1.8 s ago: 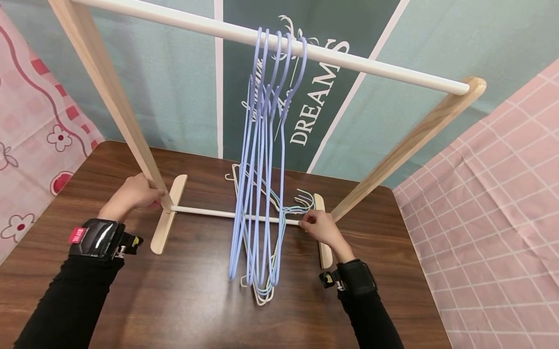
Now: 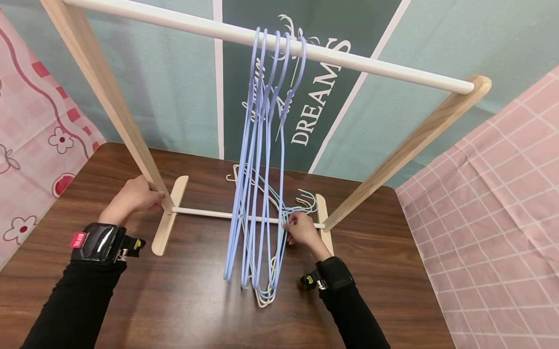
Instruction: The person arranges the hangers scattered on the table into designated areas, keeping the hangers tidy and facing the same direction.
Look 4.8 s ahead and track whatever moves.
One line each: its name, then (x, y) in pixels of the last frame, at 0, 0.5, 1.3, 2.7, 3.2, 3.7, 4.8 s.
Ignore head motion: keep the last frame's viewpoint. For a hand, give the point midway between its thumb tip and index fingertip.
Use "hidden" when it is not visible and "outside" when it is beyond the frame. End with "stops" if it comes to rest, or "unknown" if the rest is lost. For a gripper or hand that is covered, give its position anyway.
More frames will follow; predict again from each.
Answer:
blue clothes hanger: (272, 221) (275, 221) (282, 219) (283, 216) (293, 209) (301, 198) (314, 175)
right hand: (291, 227) (294, 228) (302, 228) (302, 219) (311, 213) (322, 204) (338, 183)

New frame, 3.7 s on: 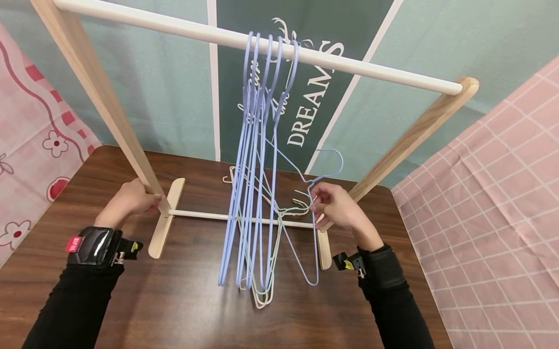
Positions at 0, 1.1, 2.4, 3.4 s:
blue clothes hanger: (296, 199) (308, 175) (317, 152) (290, 131)
right hand: (318, 205) (332, 183) (345, 165) (316, 137)

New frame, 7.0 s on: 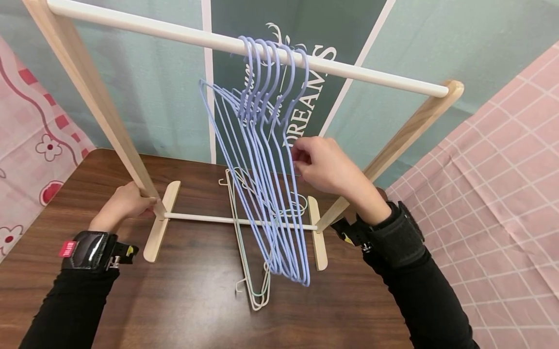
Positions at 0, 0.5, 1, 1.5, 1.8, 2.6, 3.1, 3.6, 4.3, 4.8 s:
mint green clothes hanger: (261, 227) (261, 227) (261, 227) (261, 227) (261, 227) (263, 225) (263, 223) (265, 219) (266, 217) (266, 213)

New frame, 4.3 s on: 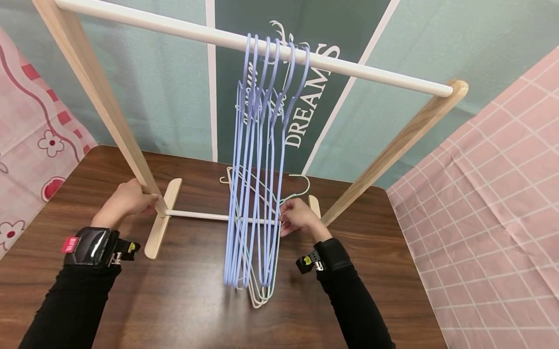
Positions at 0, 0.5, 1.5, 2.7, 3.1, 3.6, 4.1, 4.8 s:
mint green clothes hanger: (266, 215) (267, 212) (281, 202) (298, 184) (301, 172) (306, 161) (311, 150) (308, 140)
right hand: (284, 219) (286, 215) (298, 205) (318, 188) (324, 178) (330, 170) (335, 160) (330, 146)

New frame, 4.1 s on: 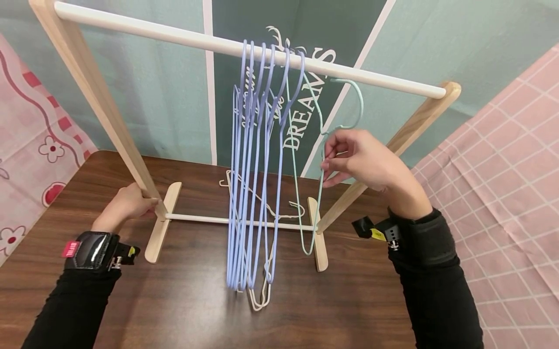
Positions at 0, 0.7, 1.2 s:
mint green clothes hanger: (307, 152) (304, 142) (293, 139)
right hand: (331, 162) (326, 148) (312, 142)

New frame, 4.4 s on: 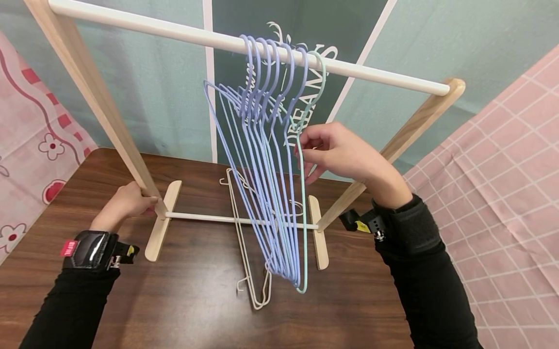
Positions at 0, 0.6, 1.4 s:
right hand: (308, 156) (306, 156) (312, 168)

